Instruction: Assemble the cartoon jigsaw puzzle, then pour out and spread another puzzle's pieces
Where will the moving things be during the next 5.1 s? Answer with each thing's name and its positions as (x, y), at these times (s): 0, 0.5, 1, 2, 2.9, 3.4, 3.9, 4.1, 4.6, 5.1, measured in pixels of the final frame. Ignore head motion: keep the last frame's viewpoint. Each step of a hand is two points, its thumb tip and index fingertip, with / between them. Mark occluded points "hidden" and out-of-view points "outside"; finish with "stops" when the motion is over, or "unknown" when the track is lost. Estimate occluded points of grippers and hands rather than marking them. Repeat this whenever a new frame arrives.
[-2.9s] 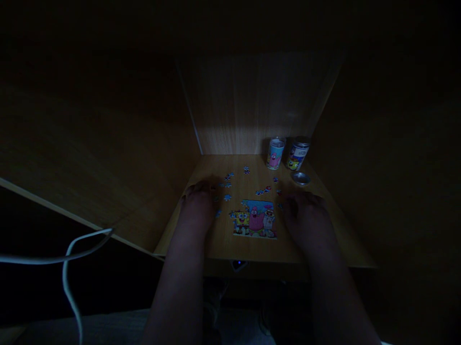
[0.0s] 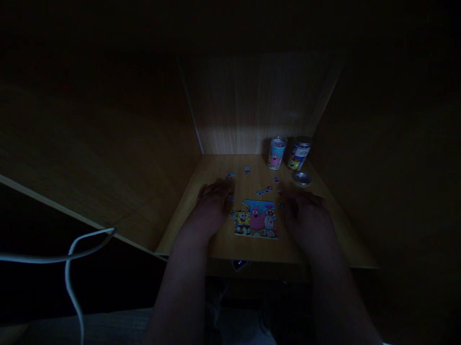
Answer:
yellowish puzzle piece: (231, 175) (231, 175) (231, 175) (231, 175) hidden hidden (241, 190) stops
left hand: (230, 197)/(235, 190) (230, 199)/(237, 198) (222, 194)/(225, 196) (222, 196)/(227, 181) unknown
right hand: (288, 203)/(285, 201) (288, 203)/(286, 201) (288, 203)/(285, 201) (311, 205)/(309, 192) (304, 203)/(304, 193) (300, 201)/(302, 196) (298, 201)/(300, 197) (298, 201)/(300, 197) (297, 201)/(298, 198) (297, 201)/(296, 199)

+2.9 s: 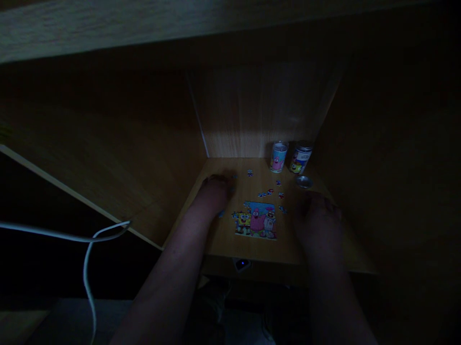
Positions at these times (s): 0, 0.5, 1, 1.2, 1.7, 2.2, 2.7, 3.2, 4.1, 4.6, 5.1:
yellowish puzzle piece: hidden hidden (243, 192) (243, 192) (245, 192) (245, 192) (248, 190) (246, 190) (243, 194) (241, 192) (242, 202)
right hand: (304, 205)/(305, 196) (300, 204)/(302, 199) (298, 204)/(301, 199) (298, 204)/(300, 200) (296, 204)/(299, 200) (297, 204)/(296, 201) stops

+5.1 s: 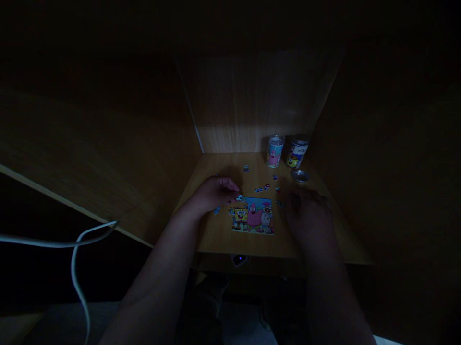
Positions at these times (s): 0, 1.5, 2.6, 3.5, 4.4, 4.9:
left hand: (240, 197)/(238, 194) (235, 201)/(240, 202) (240, 204)/(242, 205) (236, 202)/(243, 198) (229, 188)/(233, 189) (210, 176)/(215, 174)
right hand: (290, 198)/(291, 197) (275, 209)/(262, 206) stops

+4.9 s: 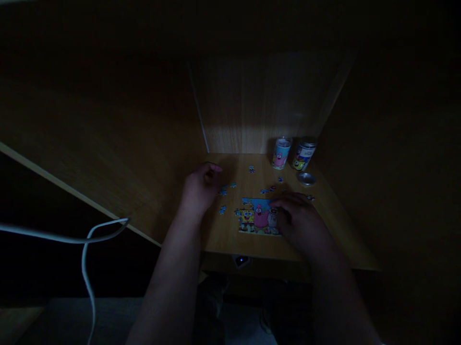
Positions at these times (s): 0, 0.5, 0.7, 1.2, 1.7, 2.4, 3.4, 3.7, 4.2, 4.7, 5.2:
blue and white puzzle piece: (264, 191) (264, 191) (264, 191) (264, 191) (264, 191) (264, 191) (263, 190) (262, 190) (245, 195) (243, 197) (241, 202)
left hand: (216, 176)/(221, 173) (206, 195)/(213, 192) (209, 196)/(215, 193) (217, 195)/(217, 193) (216, 195)/(217, 195) (213, 193)/(217, 191) unknown

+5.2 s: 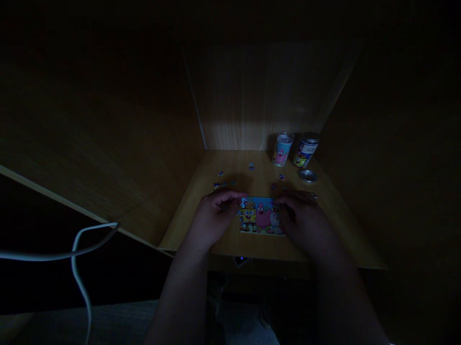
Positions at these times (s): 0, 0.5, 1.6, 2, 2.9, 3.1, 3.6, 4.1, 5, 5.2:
left hand: (243, 201)/(248, 198) (236, 198)/(242, 195) (238, 200)/(242, 199) (238, 201)/(242, 201) (237, 203)/(242, 201) (237, 203)/(241, 201) (232, 196)/(236, 194) (234, 202)/(244, 204) (235, 199)/(244, 200) (235, 198)/(243, 199)
right hand: (282, 208)/(273, 206) (284, 208)/(273, 205) (284, 208)/(273, 205) (284, 208)/(273, 205) (284, 207)/(274, 205) (283, 208)/(274, 205) (284, 208)/(273, 205) (284, 208)/(273, 205) (295, 197)/(287, 194) (292, 178)/(288, 179)

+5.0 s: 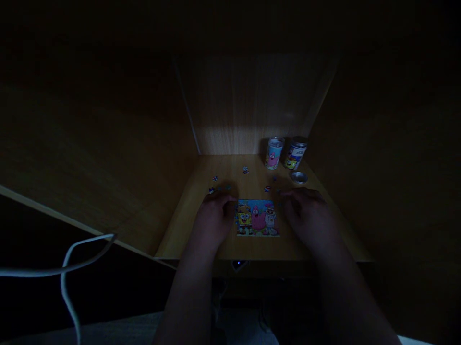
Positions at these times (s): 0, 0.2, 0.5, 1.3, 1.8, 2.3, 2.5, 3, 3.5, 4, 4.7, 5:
dark blue and pink puzzle piece: (274, 179) (274, 179) (266, 179) (241, 180) (238, 190) (244, 204) (245, 207) (245, 208) (245, 208) (244, 207) (244, 207) hidden
left hand: (230, 203)/(239, 204) (230, 202)/(238, 203) (227, 202)/(235, 202) (234, 197)/(233, 188) (236, 197)/(238, 191) (237, 209)/(240, 207) (247, 222)/(244, 214) (247, 225)/(243, 220) (247, 226)/(242, 220) (246, 226)/(243, 220) (246, 226)/(242, 220) (246, 219)/(243, 215)
right hand: (287, 198)/(280, 195) (284, 180)/(281, 181) (276, 177)/(270, 175) (244, 180)/(244, 176) (241, 191)/(241, 186) (245, 205)/(243, 201) (247, 208)/(244, 206) (247, 209)/(245, 207) (248, 209)/(245, 206) (247, 210)/(245, 207) (246, 208)/(245, 206) (253, 173)/(252, 176)

